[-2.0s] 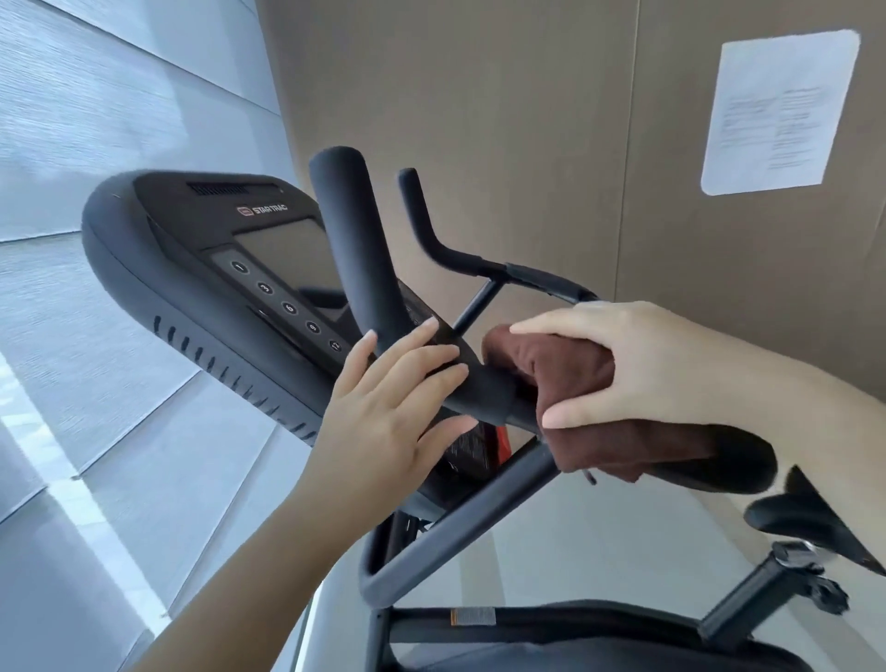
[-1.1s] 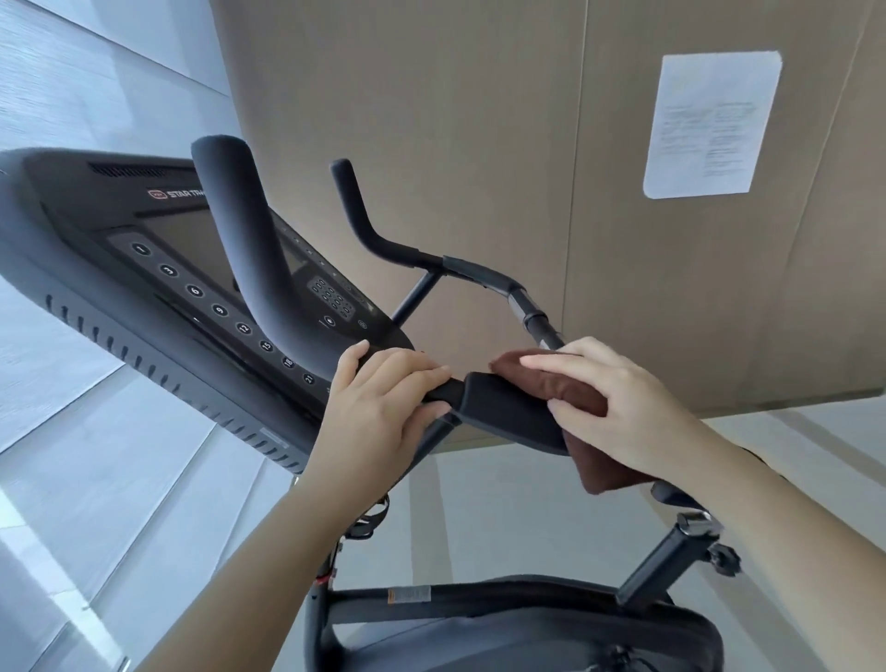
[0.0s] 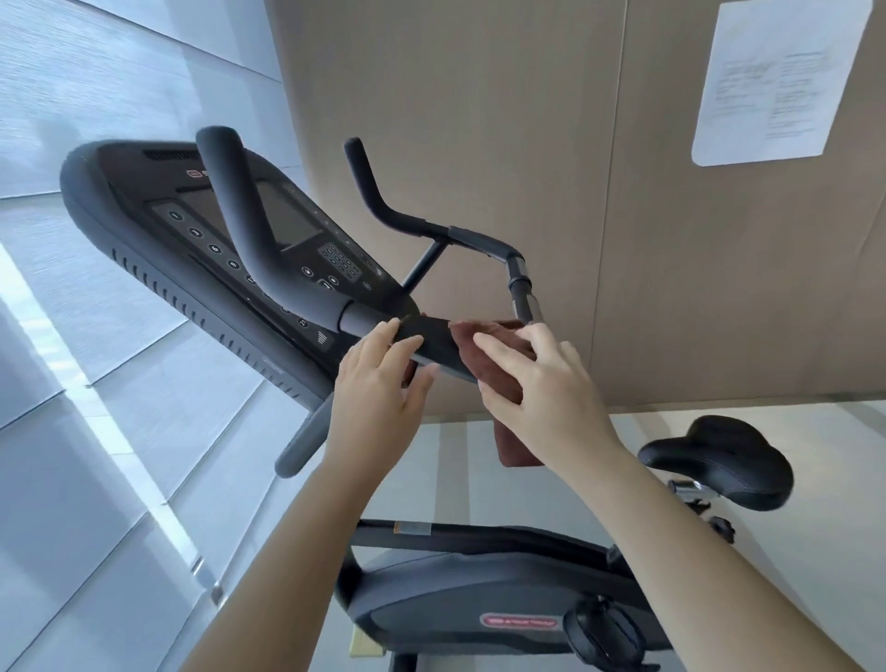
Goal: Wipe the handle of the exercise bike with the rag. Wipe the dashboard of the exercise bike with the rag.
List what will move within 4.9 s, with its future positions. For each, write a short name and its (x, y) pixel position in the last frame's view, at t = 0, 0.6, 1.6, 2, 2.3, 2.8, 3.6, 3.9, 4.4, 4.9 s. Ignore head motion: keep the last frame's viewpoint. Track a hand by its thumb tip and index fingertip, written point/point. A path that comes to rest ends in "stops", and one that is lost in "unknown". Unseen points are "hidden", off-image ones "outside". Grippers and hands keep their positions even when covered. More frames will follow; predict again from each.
brown rag: (501, 380) (824, 497) outside outside (881, 277) (724, 258) (547, 238) (515, 232) (462, 206) (375, 173)
left hand: (427, 367)/(415, 340) (706, 463)/(693, 433) (831, 358)/(825, 346) (874, 314)/(865, 304) (839, 300)/(831, 291) (703, 277)/(696, 270) (553, 241)/(544, 236) (532, 217)/(517, 220) (457, 208)/(443, 197) (384, 198)/(367, 158)
right hand: (483, 377)/(478, 329) (797, 494)/(775, 439) (884, 339)/(872, 314) outside (870, 277)/(855, 262) (718, 258)/(705, 247) (546, 238)/(534, 227) (515, 231)/(503, 219) (461, 204)/(451, 188) (373, 159)/(360, 135)

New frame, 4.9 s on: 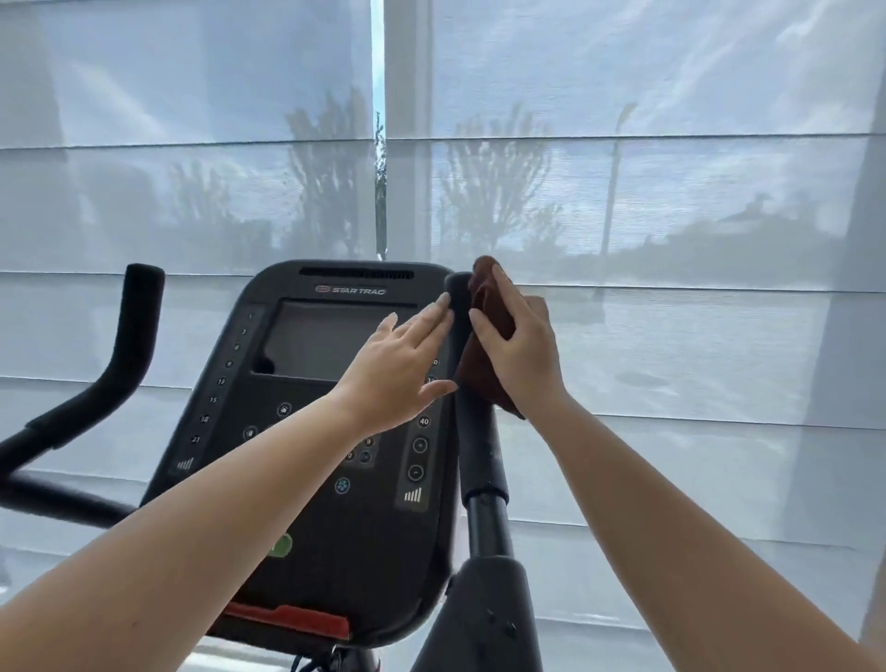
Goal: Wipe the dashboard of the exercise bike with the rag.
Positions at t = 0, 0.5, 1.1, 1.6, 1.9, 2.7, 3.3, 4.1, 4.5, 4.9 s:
brown rag: (487, 337) (470, 321) (492, 430) (470, 416) (464, 372) (528, 596) outside outside outside outside
left hand: (456, 384)/(450, 306) (450, 387)/(456, 311) (437, 405)/(442, 340) (387, 467)/(390, 411) (412, 509)/(433, 437) (412, 626)/(455, 578) outside outside outside outside
right hand: (474, 311)/(494, 264) (459, 293)/(469, 250) (477, 416)/(461, 380) (453, 415)/(444, 399) (445, 363)/(446, 337) (498, 544)/(469, 544) outside outside outside outside

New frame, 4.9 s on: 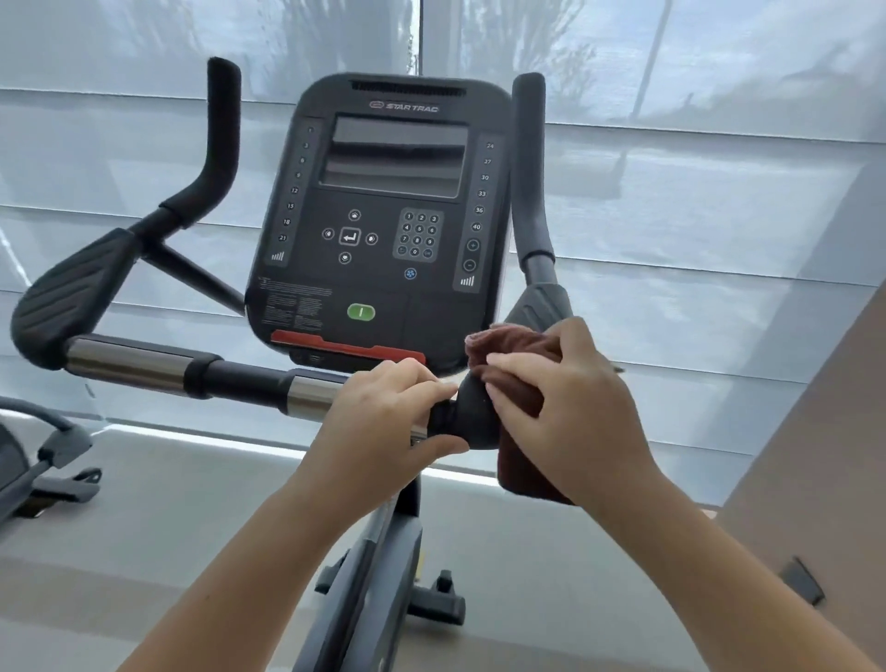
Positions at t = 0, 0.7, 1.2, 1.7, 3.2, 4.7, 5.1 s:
brown rag: (522, 396) (485, 372) (499, 385) (517, 394) (581, 351) (530, 313) (522, 317)
left hand: (461, 448)/(453, 392) (443, 431)/(441, 390) (445, 424)/(439, 395) (438, 438)/(434, 410) (525, 429)/(509, 360) (488, 442)/(476, 368) (461, 448)/(443, 397)
right hand: (486, 376)/(485, 354) (464, 340)/(471, 326) (489, 349)/(495, 335) (491, 361)/(490, 347) (561, 316)/(549, 309) (501, 331)/(494, 282) (491, 317)/(494, 272)

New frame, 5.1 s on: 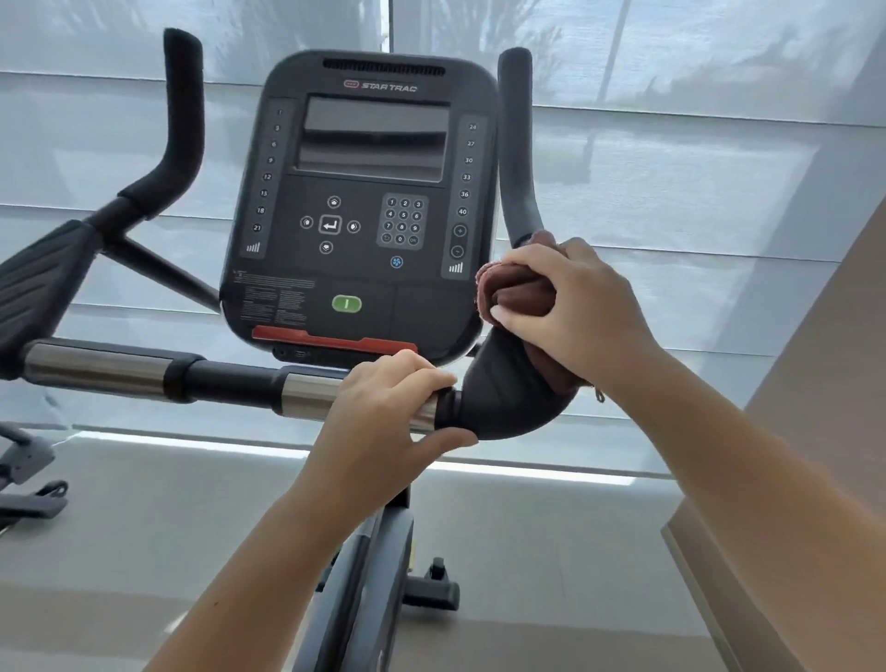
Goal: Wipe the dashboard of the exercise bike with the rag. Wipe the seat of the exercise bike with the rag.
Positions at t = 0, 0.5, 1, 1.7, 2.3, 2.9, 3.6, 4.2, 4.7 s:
brown rag: (525, 302) (515, 348) (555, 391) (580, 302) (588, 357) (563, 408) (561, 619) outside outside
left hand: (469, 440)/(447, 388) (468, 435)/(446, 385) (473, 435)/(449, 388) (581, 384)/(558, 325) (498, 420)/(497, 381) (472, 424)/(488, 385) outside/(427, 632) outside outside
right hand: (493, 304)/(494, 256) (493, 347)/(495, 289) (519, 396)/(530, 327) (581, 277)/(587, 253) (592, 339)/(611, 317) (566, 391)/(600, 363) (534, 635)/(518, 566) outside outside

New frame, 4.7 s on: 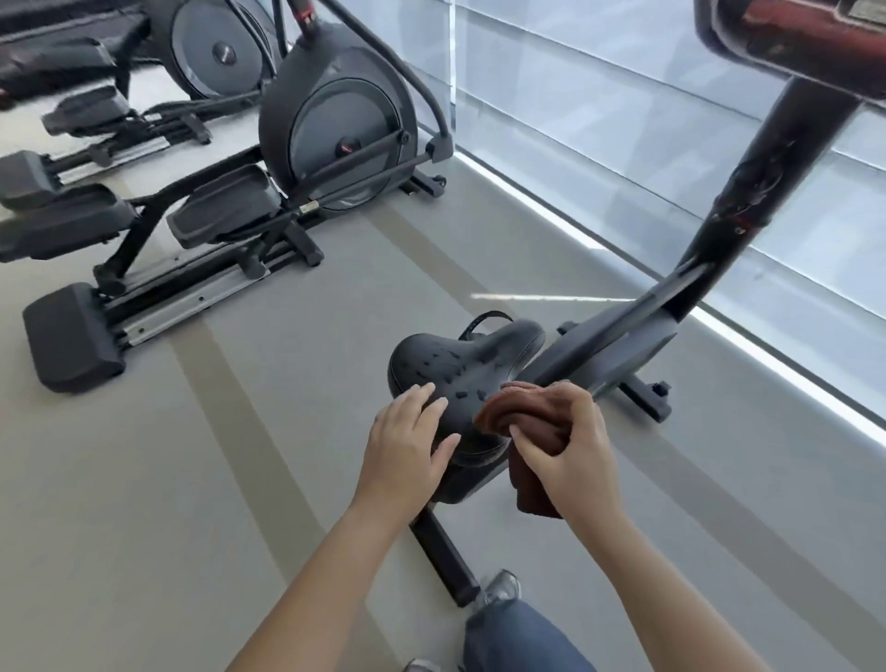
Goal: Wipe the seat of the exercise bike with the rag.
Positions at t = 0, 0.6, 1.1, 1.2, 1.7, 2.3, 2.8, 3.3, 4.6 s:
brown rag: (532, 434) (512, 335) (500, 351) (497, 352) (502, 347) (515, 340) (507, 388) (529, 344) (522, 392)
left hand: (448, 443)/(439, 407) (448, 386)/(444, 339) (429, 411)/(460, 348) stops
right hand: (511, 429)/(541, 393) (500, 335)/(514, 319) (487, 352)/(509, 329) (485, 349)/(510, 331) (492, 343)/(520, 327) (504, 337)/(538, 325) (494, 382)/(530, 358) (516, 331)/(541, 314) (509, 375)/(521, 347)

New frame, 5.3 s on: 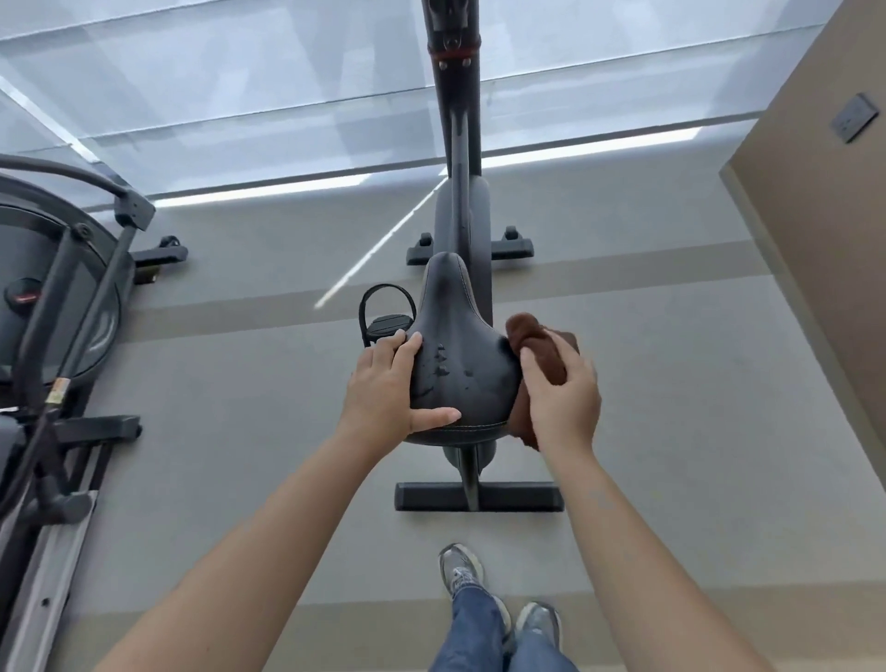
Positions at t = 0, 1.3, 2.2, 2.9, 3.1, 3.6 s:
brown rag: (537, 367) (522, 404) (493, 428) (412, 419) (395, 421) (443, 376)
left hand: (458, 409)/(415, 327) (395, 387)/(446, 323) (401, 364)/(458, 317) (408, 365)/(482, 310) (388, 346)/(480, 311) (427, 314)/(471, 308)
right hand: (522, 351)/(530, 332) (532, 366)/(545, 359) (518, 403)/(533, 399) (424, 409)/(448, 433) (410, 411)/(438, 439) (423, 349)/(446, 351)

